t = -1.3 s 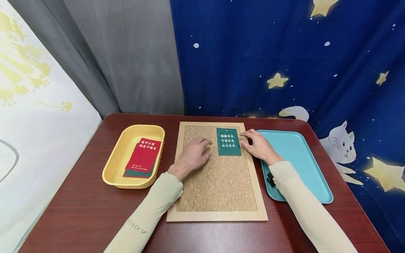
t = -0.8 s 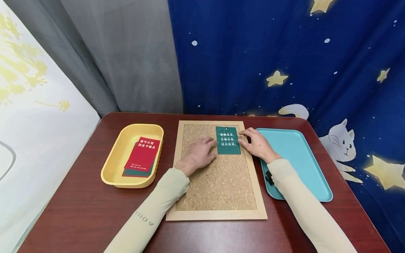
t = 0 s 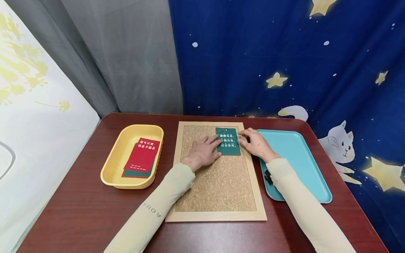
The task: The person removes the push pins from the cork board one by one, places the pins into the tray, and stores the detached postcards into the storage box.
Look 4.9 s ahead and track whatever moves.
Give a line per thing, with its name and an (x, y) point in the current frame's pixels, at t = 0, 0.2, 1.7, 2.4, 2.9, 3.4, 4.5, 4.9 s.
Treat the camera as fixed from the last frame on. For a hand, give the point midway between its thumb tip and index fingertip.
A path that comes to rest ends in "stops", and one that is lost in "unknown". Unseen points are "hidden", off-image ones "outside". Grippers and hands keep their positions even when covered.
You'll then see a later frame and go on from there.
right hand: (235, 137) (235, 137) (228, 133) (226, 131) stops

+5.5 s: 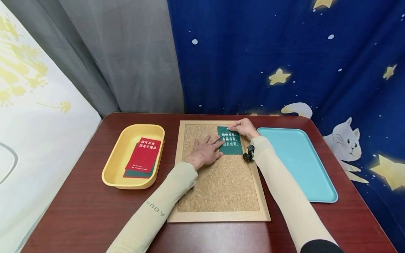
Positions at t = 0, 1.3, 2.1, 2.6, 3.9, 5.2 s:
small metal push pin: (228, 128) (227, 128) (229, 128) (231, 129) (239, 130) (253, 136)
right hand: (225, 128) (224, 127) (226, 127) (228, 128) (236, 131) (251, 137)

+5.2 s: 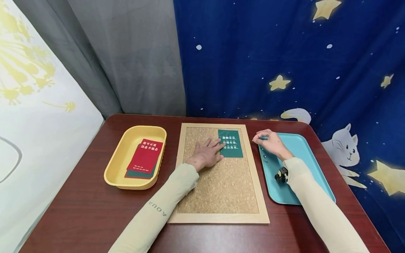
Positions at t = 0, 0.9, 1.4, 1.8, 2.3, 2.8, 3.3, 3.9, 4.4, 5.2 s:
small metal push pin: (253, 140) (264, 145) (264, 147) hidden hidden hidden hidden hidden hidden hidden
right hand: (251, 140) (262, 145) (261, 146) (255, 145) (244, 152) (242, 156) unknown

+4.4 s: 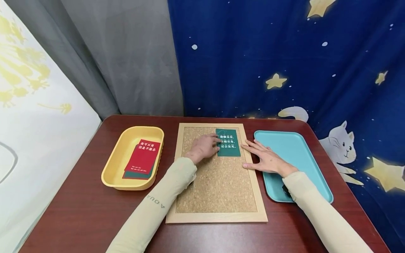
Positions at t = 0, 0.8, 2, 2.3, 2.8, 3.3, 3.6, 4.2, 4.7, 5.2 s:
green postcard with white text: (228, 143) (228, 143) (227, 143) (227, 143) (228, 140) (228, 139) (228, 139) (225, 137) (221, 134) (215, 134)
left hand: (217, 144) (214, 136) (215, 136) (216, 136) (216, 133) (217, 130) (218, 129) (215, 125) (210, 122) (203, 121)

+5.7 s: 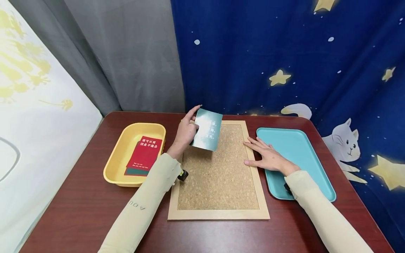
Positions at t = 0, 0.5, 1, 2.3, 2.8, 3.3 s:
green postcard with white text: (207, 130) (194, 130) (184, 132) (155, 140) (146, 142) (144, 149)
left hand: (194, 115) (180, 115) (169, 117) (139, 125) (131, 130) (130, 137)

